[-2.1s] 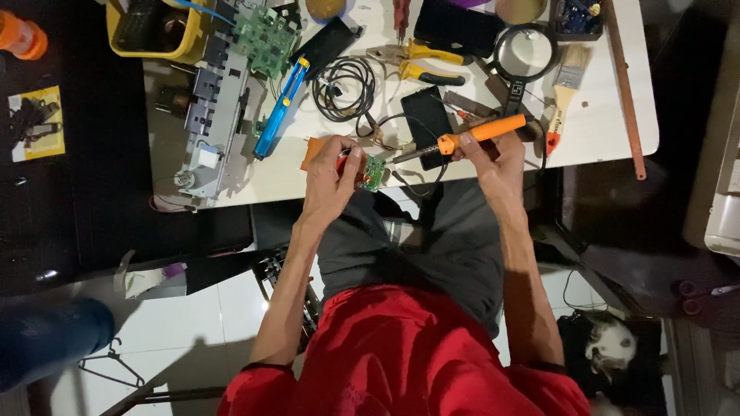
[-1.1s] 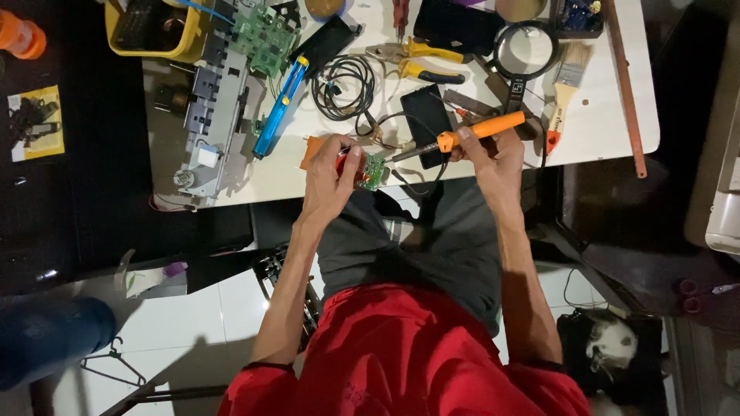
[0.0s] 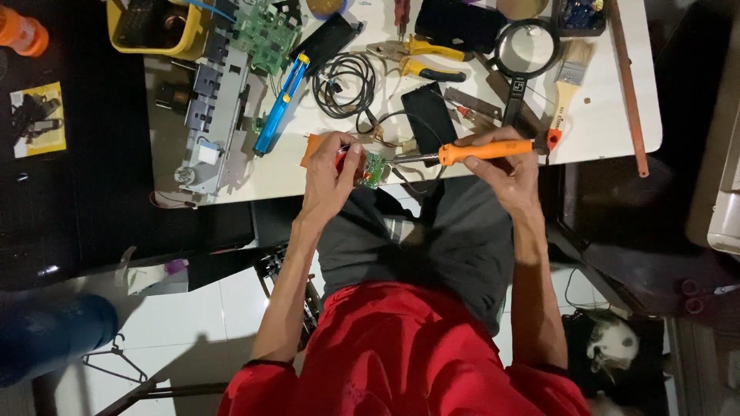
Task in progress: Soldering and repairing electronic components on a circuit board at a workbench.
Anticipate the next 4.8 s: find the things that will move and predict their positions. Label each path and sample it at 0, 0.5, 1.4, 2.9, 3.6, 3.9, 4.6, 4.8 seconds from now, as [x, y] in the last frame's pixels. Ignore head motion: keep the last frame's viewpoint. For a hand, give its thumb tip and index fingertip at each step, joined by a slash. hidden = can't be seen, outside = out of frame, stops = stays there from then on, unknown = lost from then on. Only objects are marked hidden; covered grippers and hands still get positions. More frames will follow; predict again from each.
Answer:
orange soldering iron: [465, 153] [466, 155] [483, 132] outside [468, 61] [489, 134] [463, 193] [473, 167]
right hand: [464, 157]/[474, 143] [467, 162]/[478, 147] [485, 135]/[489, 119] outside [481, 64]/[484, 59] [494, 135]/[498, 120] [458, 195]/[470, 188] [469, 169]/[482, 159]

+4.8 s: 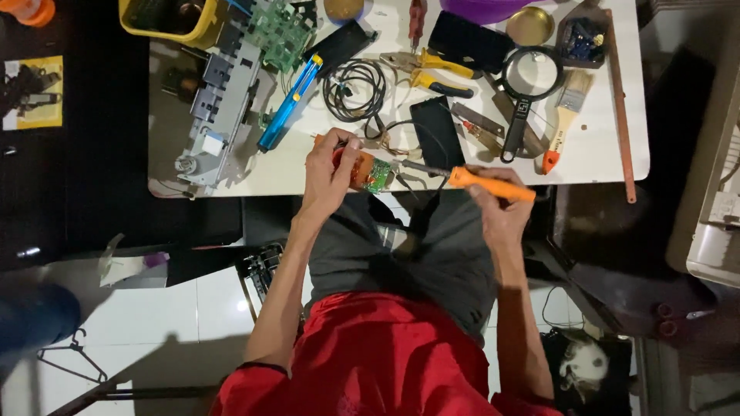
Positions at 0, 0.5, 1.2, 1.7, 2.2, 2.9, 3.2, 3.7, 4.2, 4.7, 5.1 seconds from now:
orange soldering iron: [474, 181] [474, 166] stops
right hand: [470, 183]/[482, 174] [474, 168]/[487, 157] [472, 170]/[485, 158] [471, 169]/[483, 158] [477, 167]/[487, 158] [470, 169]/[481, 159] [476, 167]/[486, 158] [474, 166]/[485, 157] stops

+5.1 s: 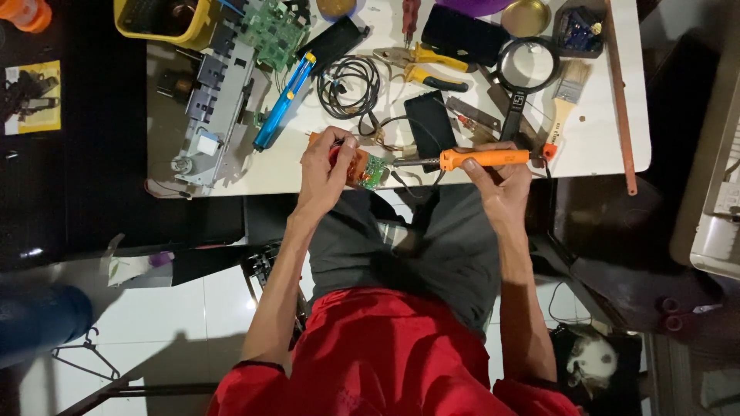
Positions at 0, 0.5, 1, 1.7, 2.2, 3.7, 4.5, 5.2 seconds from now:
orange soldering iron: [465, 159] [465, 160] [464, 160] [465, 159] [463, 160] [557, 200] stops
red and blue solder wire spool: [334, 153] [334, 153] [334, 153] [343, 162] [344, 162] [438, 148] stops
left hand: [349, 137]/[355, 146] [350, 139]/[355, 148] [349, 139]/[355, 148] [362, 151]/[357, 153] [363, 152]/[358, 153] [465, 137]/[457, 139] stops
right hand: [464, 160]/[474, 151] [465, 162]/[477, 152] [464, 162]/[476, 152] [467, 160]/[477, 151] [465, 161]/[475, 152] [564, 199]/[576, 198] [562, 199]/[574, 198] [561, 194]/[575, 196]

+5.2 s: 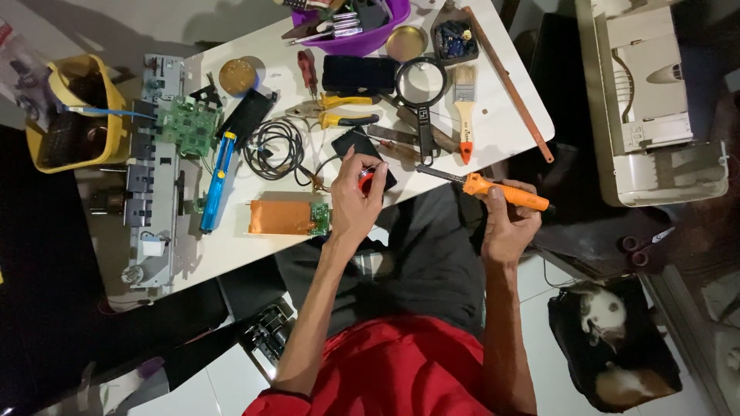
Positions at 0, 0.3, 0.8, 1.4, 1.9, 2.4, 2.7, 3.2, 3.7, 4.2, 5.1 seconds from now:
orange soldering iron: [487, 188] [486, 189] [485, 188] [485, 188] [485, 186] [487, 186] [497, 185] [543, 192] stops
red and blue solder wire spool: [367, 180] [367, 181] [367, 181] [367, 182] [368, 182] [369, 183] [373, 179] [446, 167] [461, 155] stops
left hand: [387, 165]/[381, 167] [387, 164]/[383, 167] [388, 165]/[383, 168] [386, 164]/[382, 167] [387, 163]/[385, 166] [390, 164]/[388, 166] [393, 163]/[393, 169] [468, 153]/[468, 160] [485, 142]/[485, 149] stops
right hand: [489, 184]/[502, 182] [488, 184]/[502, 181] [490, 187]/[502, 185] [491, 185]/[502, 181] [492, 182]/[500, 181] [496, 181]/[498, 180] [511, 182]/[509, 187] [563, 196]/[543, 204] [563, 196]/[549, 204] [568, 189]/[555, 197] [566, 188]/[552, 197]

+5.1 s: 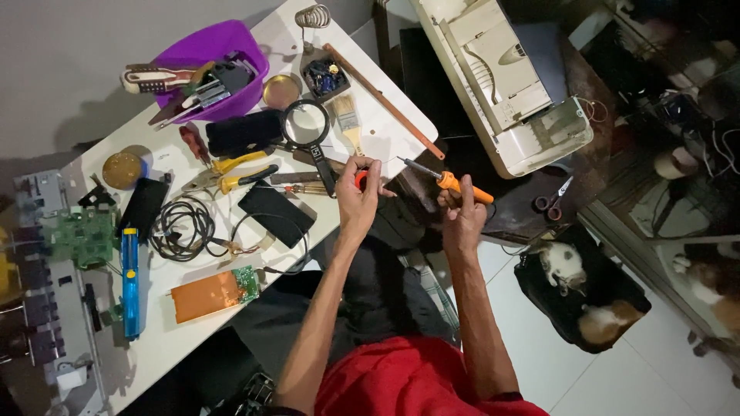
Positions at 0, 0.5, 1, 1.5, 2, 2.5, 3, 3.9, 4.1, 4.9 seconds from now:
orange soldering iron: [453, 184] [452, 184] [451, 184] [453, 184] [452, 184] [454, 184] [456, 183] [333, 241] [321, 245] [316, 216]
red and blue solder wire spool: [361, 180] [361, 180] [362, 179] [361, 180] [362, 180] [363, 180] [362, 180] [144, 281] [157, 276] [164, 274]
left hand: [378, 164]/[380, 170] [377, 164]/[380, 169] [377, 164]/[380, 167] [377, 163]/[380, 167] [377, 165]/[381, 168] [376, 164]/[380, 168] [377, 163]/[378, 165] [151, 282]/[142, 264] [170, 280]/[152, 262] [212, 285]/[202, 274]
right hand: [466, 177]/[459, 188] [463, 180]/[458, 190] [463, 179]/[456, 189] [464, 177]/[458, 187] [463, 178]/[459, 188] [465, 178]/[461, 187] [466, 178]/[463, 186] [332, 228]/[341, 236] [319, 236]/[326, 238] [315, 205]/[324, 206]

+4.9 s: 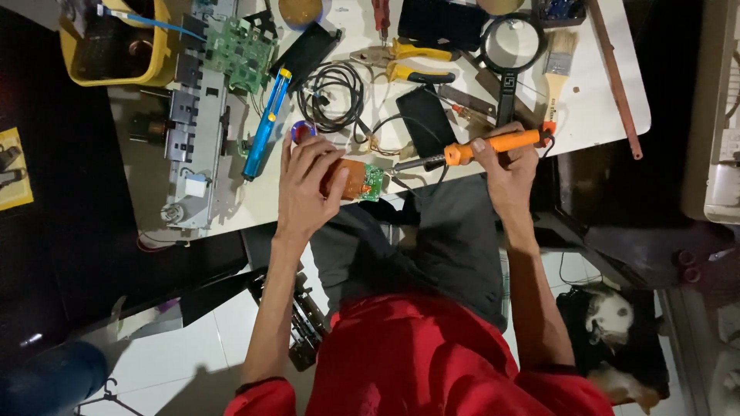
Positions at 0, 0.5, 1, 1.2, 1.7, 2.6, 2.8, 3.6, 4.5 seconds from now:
right hand: [480, 139]/[487, 144] [472, 141]/[475, 146] [469, 142]/[475, 145] [467, 142]/[472, 146] [472, 142]/[475, 148] [472, 148]/[477, 140] stops

